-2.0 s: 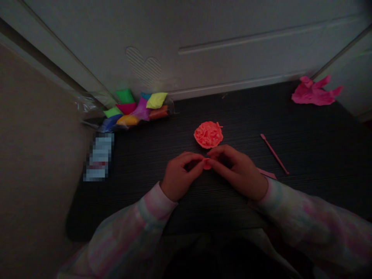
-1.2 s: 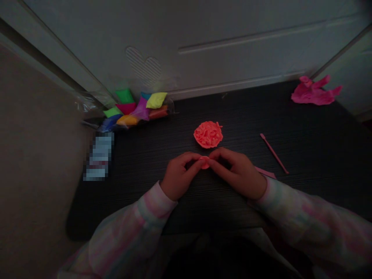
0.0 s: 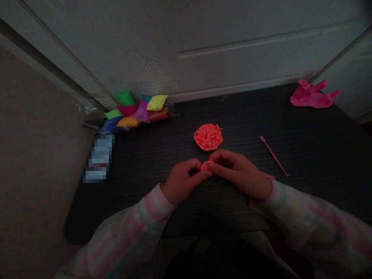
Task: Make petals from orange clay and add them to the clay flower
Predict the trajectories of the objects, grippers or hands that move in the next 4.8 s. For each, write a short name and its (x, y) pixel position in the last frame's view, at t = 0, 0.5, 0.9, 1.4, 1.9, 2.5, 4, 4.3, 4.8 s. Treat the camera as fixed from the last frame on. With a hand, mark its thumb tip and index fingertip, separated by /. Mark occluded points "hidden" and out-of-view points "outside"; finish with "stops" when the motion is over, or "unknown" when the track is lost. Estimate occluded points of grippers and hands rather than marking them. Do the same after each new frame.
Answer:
left hand: (212, 173)/(204, 179) (210, 170)/(208, 163) (204, 163)/(200, 172) (208, 170)/(208, 167) (207, 168)/(206, 160) (206, 165)/(203, 163) (203, 168)/(206, 164) stops

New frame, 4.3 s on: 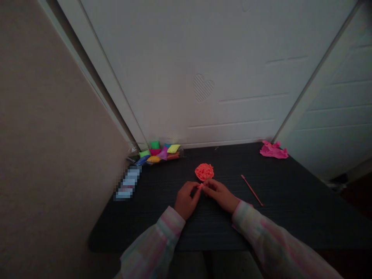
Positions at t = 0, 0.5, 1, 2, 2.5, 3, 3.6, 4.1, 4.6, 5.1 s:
left hand: (200, 189)/(202, 188) (200, 190)/(202, 189) (199, 189)/(201, 189) (197, 187)/(198, 186) (200, 189)/(201, 186) (199, 188)/(201, 186) (202, 189)/(203, 184) (201, 189)/(201, 186) (201, 189)/(201, 183) (207, 197)/(201, 187)

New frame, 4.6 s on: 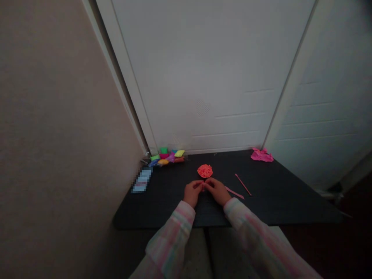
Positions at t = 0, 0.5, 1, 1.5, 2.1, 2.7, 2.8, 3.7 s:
small piece of orange clay: (203, 184) (204, 185) (204, 186) (209, 198) (208, 195) (207, 195) (206, 194) (212, 191)
left hand: (203, 182)/(203, 179) (207, 186)/(202, 180) (207, 188)/(205, 183) (209, 198)/(207, 198) (207, 193)/(206, 191) (210, 198)/(206, 196) (210, 198)/(205, 195) (213, 193)/(212, 192)
right hand: (202, 184)/(202, 184) (201, 183)/(201, 185) (205, 186)/(204, 183) (211, 192)/(208, 193) (209, 192)/(209, 194) (208, 195)/(208, 195) (207, 195)/(207, 195) (213, 191)/(213, 193)

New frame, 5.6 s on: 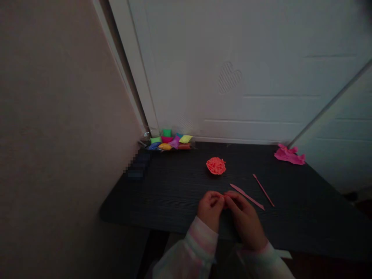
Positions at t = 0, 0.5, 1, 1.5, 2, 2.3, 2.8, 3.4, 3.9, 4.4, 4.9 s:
small piece of orange clay: (224, 198) (225, 199) (224, 198) (221, 199) (218, 199) (218, 202) (220, 202) (215, 200) (219, 202) (216, 200) (222, 203)
left hand: (228, 197)/(223, 199) (139, 172)/(140, 161) (142, 152)/(140, 149) (221, 204)/(222, 197) (220, 202)/(220, 202) (218, 203)/(220, 202) (221, 203)/(220, 204) (218, 201)/(214, 196) (223, 207)/(221, 198) (219, 203)/(217, 201) (222, 205)/(222, 205)
right hand: (225, 198)/(224, 196) (226, 196)/(225, 196) (226, 195)/(222, 195) (221, 200)/(223, 196) (221, 198)/(218, 199) (220, 198)/(218, 198) (221, 199)/(219, 198) (216, 202)/(214, 198) (221, 198)/(219, 200) (218, 202)/(217, 202) (220, 203)/(221, 203)

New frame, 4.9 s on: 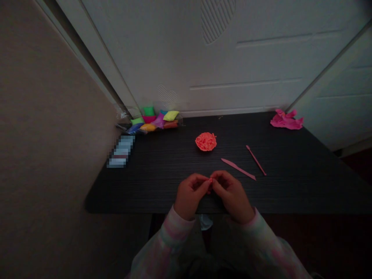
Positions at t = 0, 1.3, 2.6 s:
right hand: (209, 181)/(211, 181) (208, 178)/(208, 182) (177, 270)/(165, 207)

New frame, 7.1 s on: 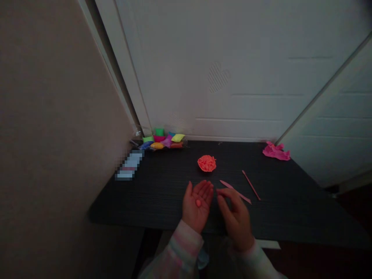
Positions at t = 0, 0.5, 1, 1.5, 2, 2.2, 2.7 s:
small piece of orange clay: (198, 203) (202, 202) (208, 197) stops
left hand: (193, 182)/(205, 182) (192, 182)/(206, 181) (182, 185)/(188, 183) (183, 186)/(188, 185) (184, 186)/(188, 185) (184, 185)/(189, 186) (180, 186)/(184, 186)
right hand: (220, 198)/(216, 193) (202, 205)/(199, 200) (207, 199)/(206, 198) (207, 198)/(208, 198) (207, 197)/(208, 199) (207, 198)/(208, 199) (213, 183)/(210, 178)

